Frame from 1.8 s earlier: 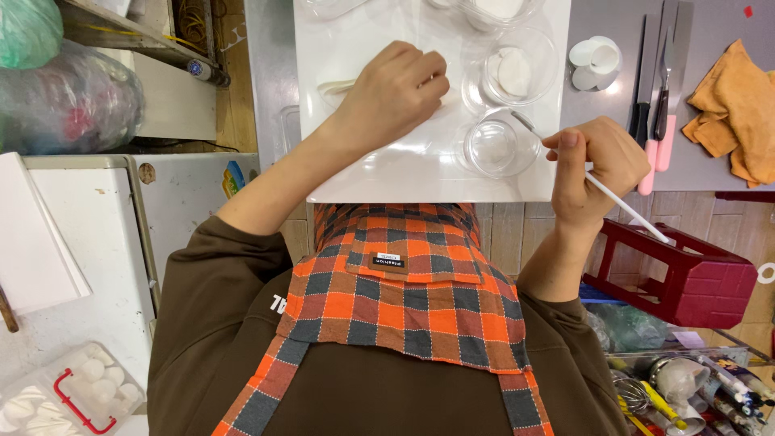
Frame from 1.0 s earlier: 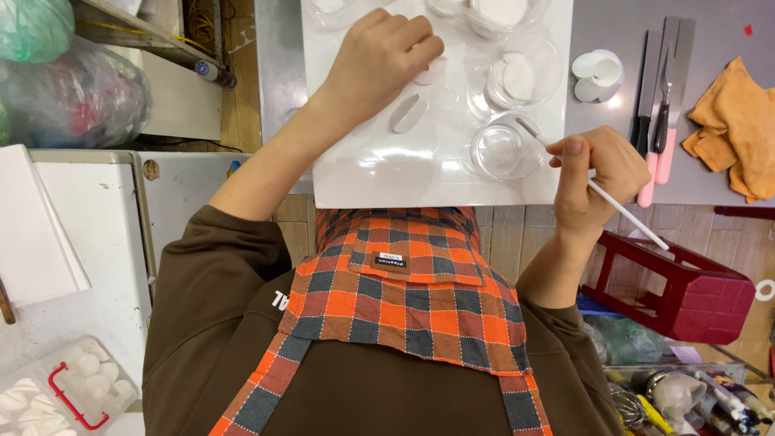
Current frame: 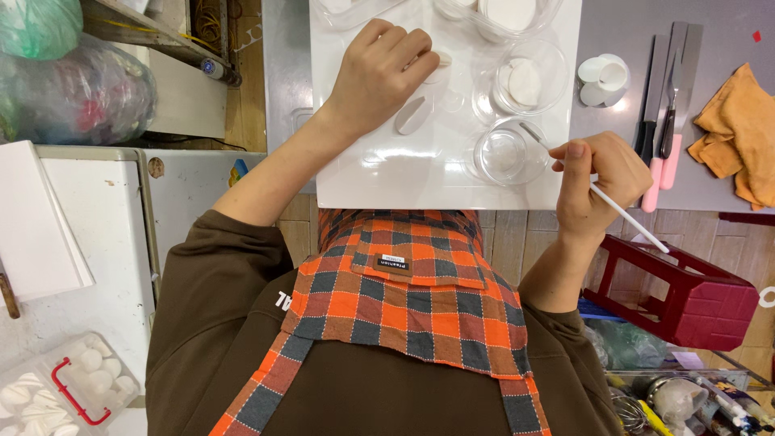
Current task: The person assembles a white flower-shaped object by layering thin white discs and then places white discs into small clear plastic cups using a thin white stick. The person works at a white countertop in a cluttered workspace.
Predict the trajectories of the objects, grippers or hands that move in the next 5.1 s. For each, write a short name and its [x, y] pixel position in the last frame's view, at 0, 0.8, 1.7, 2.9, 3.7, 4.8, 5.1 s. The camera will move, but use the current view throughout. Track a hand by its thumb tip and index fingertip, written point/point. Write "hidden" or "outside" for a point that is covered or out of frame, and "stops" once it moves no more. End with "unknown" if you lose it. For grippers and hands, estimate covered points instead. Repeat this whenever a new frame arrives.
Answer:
thin white brush: [596, 188] [598, 179] [556, 132] [556, 150] [605, 148] [604, 141] [599, 140]
folded white layered disc: [436, 61] [432, 54] [485, 122] [491, 123] [542, 129] [532, 133] [527, 132]
left hand: [424, 59]/[423, 62] [424, 60]/[417, 58] [498, 103]/[489, 77] [466, 112]/[455, 106] [422, 117]/[422, 111] [416, 111]/[417, 104] [414, 101]/[409, 106]
right hand: [577, 134]/[558, 154] [576, 141]/[567, 142] [497, 119]/[505, 107] [511, 147]/[513, 120] [566, 129]/[571, 126] [551, 127]/[563, 124] [545, 126]/[558, 120]

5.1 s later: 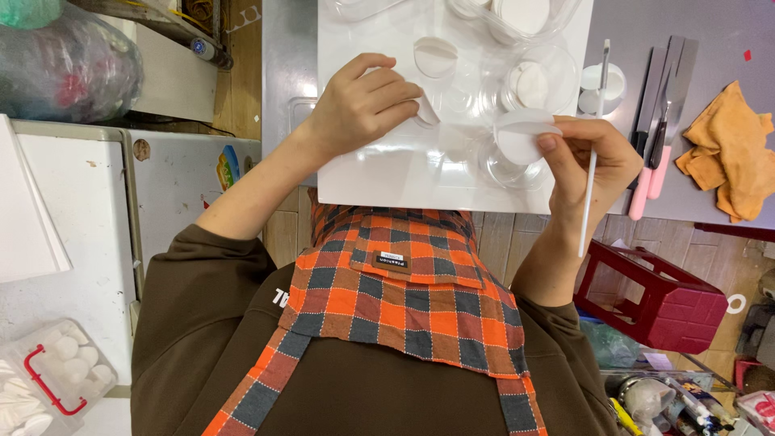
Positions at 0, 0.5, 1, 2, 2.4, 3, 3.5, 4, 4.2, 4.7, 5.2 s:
thin white brush: [593, 150] [574, 149] [558, 143] [627, 143] [566, 139] [561, 145] [559, 150] [540, 149] [560, 147] [570, 158] [605, 153]
folded white layered disc: [524, 138] [501, 139] [489, 130] [559, 116] [494, 113] [504, 107] [502, 123] [499, 170] [524, 147] [506, 149] [501, 141]
left hand: [415, 100]/[409, 106] [454, 94]/[455, 80] [475, 112]/[475, 90] [467, 82]/[473, 55] [485, 87]/[503, 54] [498, 93]/[526, 51] [500, 123]/[541, 72] [473, 145]/[506, 126] [487, 173]/[497, 150] [484, 180]/[506, 141] [478, 173]/[484, 102]
right hand: [543, 133]/[556, 129] [522, 137]/[534, 128] [506, 122]/[517, 116] [579, 107]/[598, 103] [507, 137]/[527, 116] [526, 118]/[528, 101] [513, 152]/[520, 128] [550, 168]/[523, 165] [537, 166]/[526, 151] [519, 147]/[527, 136] [528, 162]/[551, 143]

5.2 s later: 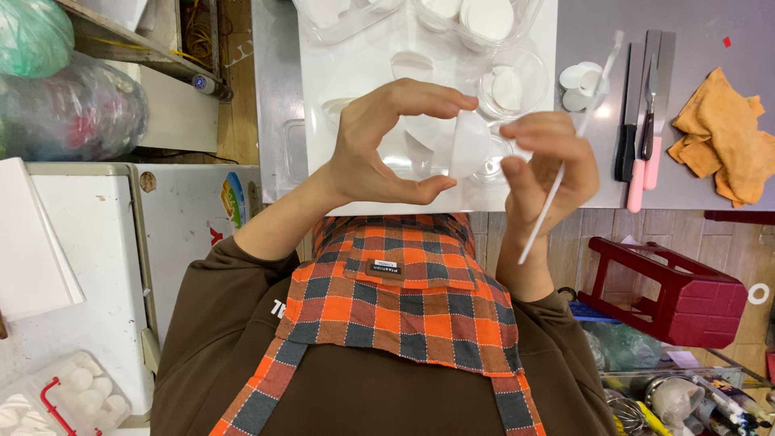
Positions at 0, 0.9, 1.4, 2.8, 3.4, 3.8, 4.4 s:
thin white brush: [570, 148] [541, 181] [541, 182] [599, 190] [555, 151] [616, 227] [603, 221]
folded white layered disc: [470, 144] [479, 159] [477, 160] [439, 127] [416, 122] [453, 146] [465, 160]
left hand: [454, 176]/[448, 109] [454, 192]/[470, 139] [445, 188]/[465, 148] [409, 127]/[445, 106] [383, 117]/[422, 104] [422, 137]/[463, 128] [430, 151]/[471, 144]
right hand: [500, 162]/[521, 143] [440, 169]/[475, 176] [448, 165]/[473, 171] [607, 182]/[589, 154] [520, 141]/[534, 147] [615, 238]/[605, 205] [569, 226]/[565, 189]

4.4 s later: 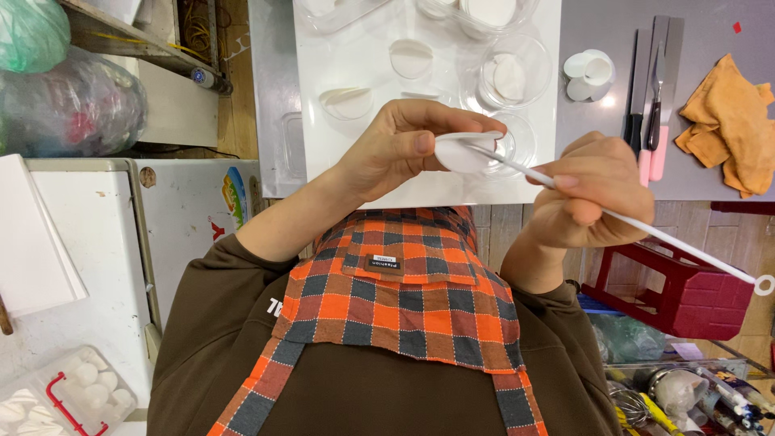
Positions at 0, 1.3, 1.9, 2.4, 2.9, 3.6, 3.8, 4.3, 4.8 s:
thin white brush: [612, 212] [600, 186] [643, 185] [557, 158] [582, 139] [570, 133] stops
folded white layered disc: [466, 150] [468, 147] [478, 137] [501, 158] [516, 137] [507, 123] [494, 111] [493, 104] [492, 103]
left hand: [429, 141]/[472, 133] [428, 158]/[501, 104] [434, 160]/[495, 101] [463, 201]/[478, 136] [411, 84]/[405, 84] [440, 78]/[423, 83] [471, 102]/[459, 107] [459, 110]/[455, 114] [461, 110]/[460, 113]
right hand: [575, 218]/[572, 179] [566, 176]/[555, 155] [622, 165]/[581, 146] [521, 160]/[526, 153] [531, 132]/[555, 137] [519, 123]/[540, 128] [507, 117]/[532, 125] [510, 109]/[533, 121] [508, 108]/[529, 119]

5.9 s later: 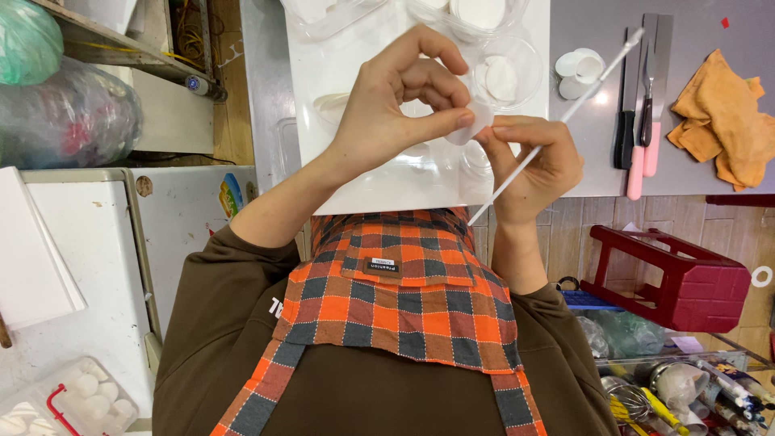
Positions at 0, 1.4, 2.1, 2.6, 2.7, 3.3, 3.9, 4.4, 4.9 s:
thin white brush: [557, 127] [545, 114] [541, 120] [522, 115] [526, 116] [548, 124] [560, 151] [533, 139] [533, 136]
folded white layered disc: [469, 122] [419, 116] [419, 116] hidden hidden hidden [423, 130] [457, 148] [449, 133]
creased thin white disc: hidden [402, 62] [408, 60] [463, 124] [463, 129] [474, 134] [500, 134] [463, 146] [456, 133]
left hand: [467, 116]/[457, 70] [382, 67]/[379, 44] [399, 73]/[388, 73] [435, 124]/[437, 113] [453, 138]/[445, 120] [446, 131]/[457, 109] [411, 140]/[403, 135] [439, 144]/[450, 122] [434, 120]/[446, 98]
right hand: [480, 123]/[508, 125] [491, 114]/[502, 109] [491, 119]/[494, 119] [469, 141]/[486, 104] [467, 133]/[478, 109] [494, 132]/[509, 124] [518, 132]/[537, 123] [480, 141]/[489, 132] [481, 146]/[491, 132]

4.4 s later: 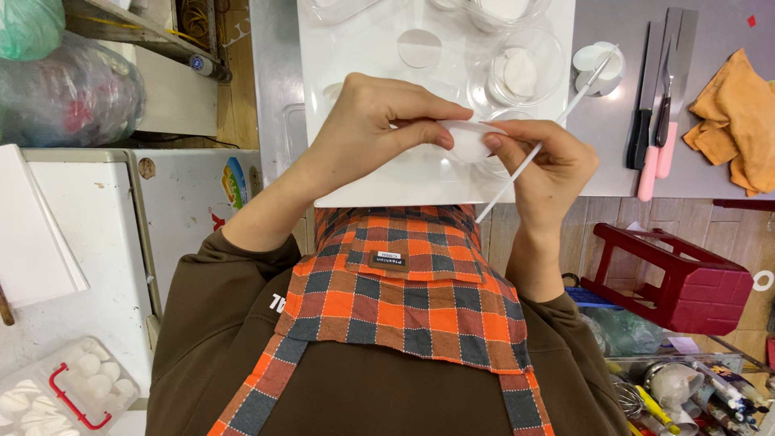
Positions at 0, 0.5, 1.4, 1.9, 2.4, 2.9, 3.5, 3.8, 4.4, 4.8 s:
thin white brush: [549, 133] [549, 130] [531, 154] [546, 149] [559, 148] [563, 163] [579, 165] [609, 170] [673, 187] [632, 199]
folded white layered disc: [469, 140] [461, 125] [480, 174] [499, 144] [484, 152] [480, 158] [496, 163] [453, 118] [455, 127] [488, 169]
left hand: [451, 136]/[463, 113] [447, 110]/[460, 86] [454, 166]/[484, 153] [471, 183]/[486, 179] [456, 183]/[477, 145] [452, 191]/[474, 143] [467, 191]/[491, 150] [428, 140]/[445, 106] [421, 130]/[448, 114] [450, 167]/[474, 154]
right hand: [492, 134]/[502, 124] [493, 139]/[504, 124] [530, 169]/[503, 164] [506, 149]/[515, 133] [512, 148]/[519, 124] [478, 175]/[489, 171] [556, 192]/[539, 161] [569, 137]/[558, 145] [711, 205]/[616, 175] [660, 245]/[568, 185]

